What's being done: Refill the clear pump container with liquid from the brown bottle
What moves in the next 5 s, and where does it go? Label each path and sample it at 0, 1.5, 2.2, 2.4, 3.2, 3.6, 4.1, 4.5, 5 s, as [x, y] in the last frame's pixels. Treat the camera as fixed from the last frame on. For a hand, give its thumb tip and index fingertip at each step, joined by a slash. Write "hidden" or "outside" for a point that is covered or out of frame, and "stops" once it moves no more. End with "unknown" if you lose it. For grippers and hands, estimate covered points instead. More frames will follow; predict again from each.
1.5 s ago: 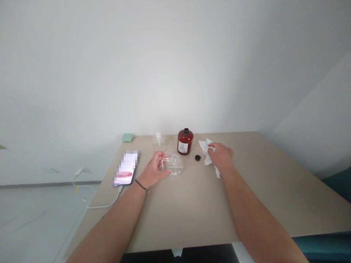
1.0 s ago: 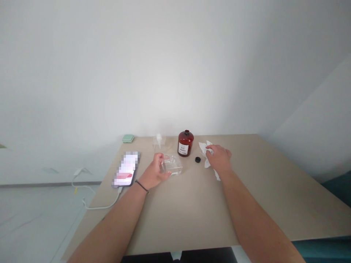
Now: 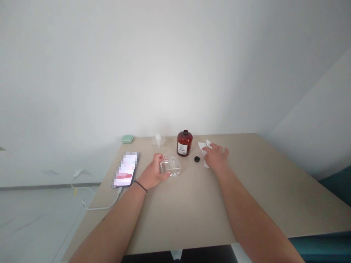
clear square container: [171, 167] [175, 171] [178, 174] [178, 174] [176, 172] stops
white pump head: hidden [206, 147] [192, 154] [192, 155] [180, 161] [181, 161] [179, 162] stops
left hand: [169, 173]/[164, 159] [172, 178]/[167, 163] [177, 182]/[171, 165] [177, 182]/[171, 165] [176, 179]/[170, 162] [179, 178]/[172, 153] [180, 181]/[180, 156] [179, 180]/[177, 159] [179, 181]/[176, 159]
right hand: [209, 154]/[203, 149] [211, 144]/[206, 143] [194, 154]/[190, 151] [195, 155]/[190, 152] [178, 165]/[179, 159] [181, 162]/[175, 157] [175, 166]/[173, 163] [176, 166]/[175, 160] [177, 165]/[175, 159]

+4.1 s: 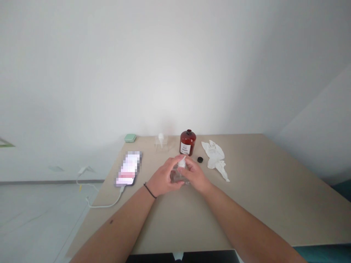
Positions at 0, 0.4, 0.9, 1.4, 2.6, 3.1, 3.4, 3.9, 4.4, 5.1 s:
left hand: [182, 182]/[183, 156] [182, 181]/[180, 159] [182, 181]/[179, 159] [181, 181]/[178, 159] stops

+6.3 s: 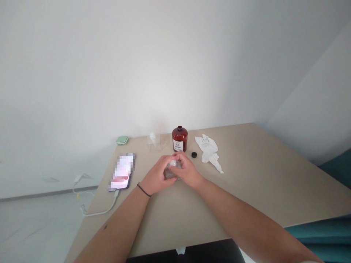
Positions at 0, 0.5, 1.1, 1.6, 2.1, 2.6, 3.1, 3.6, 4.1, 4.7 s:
left hand: [174, 177]/[178, 158] [174, 178]/[176, 159] [175, 177]/[176, 158] [170, 164]/[170, 152] [170, 165]/[172, 157] [171, 165]/[173, 158] [172, 170]/[170, 152] [176, 175]/[170, 153] [177, 176]/[169, 153] [175, 182]/[167, 154]
right hand: [171, 166]/[172, 161] [170, 168]/[169, 163] [169, 167]/[171, 163] [168, 167]/[167, 163] [168, 168]/[167, 165] [168, 169]/[170, 167] [167, 171]/[168, 164] [169, 169]/[169, 167] [169, 168]/[171, 167] [201, 144]/[199, 144]

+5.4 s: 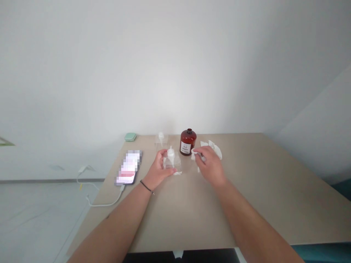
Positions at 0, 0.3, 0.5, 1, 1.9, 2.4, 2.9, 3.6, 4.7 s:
crumpled white tissue: [195, 155] [180, 159] [180, 160] [180, 157] hidden hidden hidden [180, 158] hidden
left hand: [177, 169]/[168, 152] [178, 170]/[169, 154] [177, 168]/[168, 153] [171, 165]/[171, 150] [167, 167]/[169, 157] [163, 157]/[172, 156] unknown
right hand: [198, 154]/[193, 152] [184, 163]/[176, 160] [182, 165]/[175, 159] [185, 163]/[176, 157] [182, 167]/[176, 154] [182, 169]/[175, 156] [180, 168]/[174, 155] [182, 158]/[176, 153] [183, 164]/[183, 147]

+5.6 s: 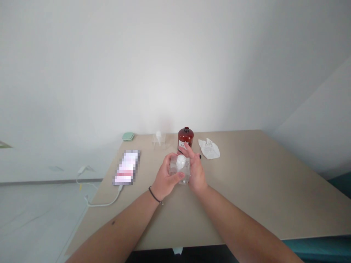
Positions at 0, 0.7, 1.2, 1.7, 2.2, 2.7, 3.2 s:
white pump head: [181, 161] [174, 154] [179, 160] [181, 155] [178, 156] [185, 164] [180, 153]
left hand: [185, 173]/[178, 157] [177, 169]/[173, 154] [184, 179]/[176, 160] [176, 170]/[174, 153] [184, 175]/[175, 157] [186, 187]/[182, 163] [171, 164]/[171, 151]

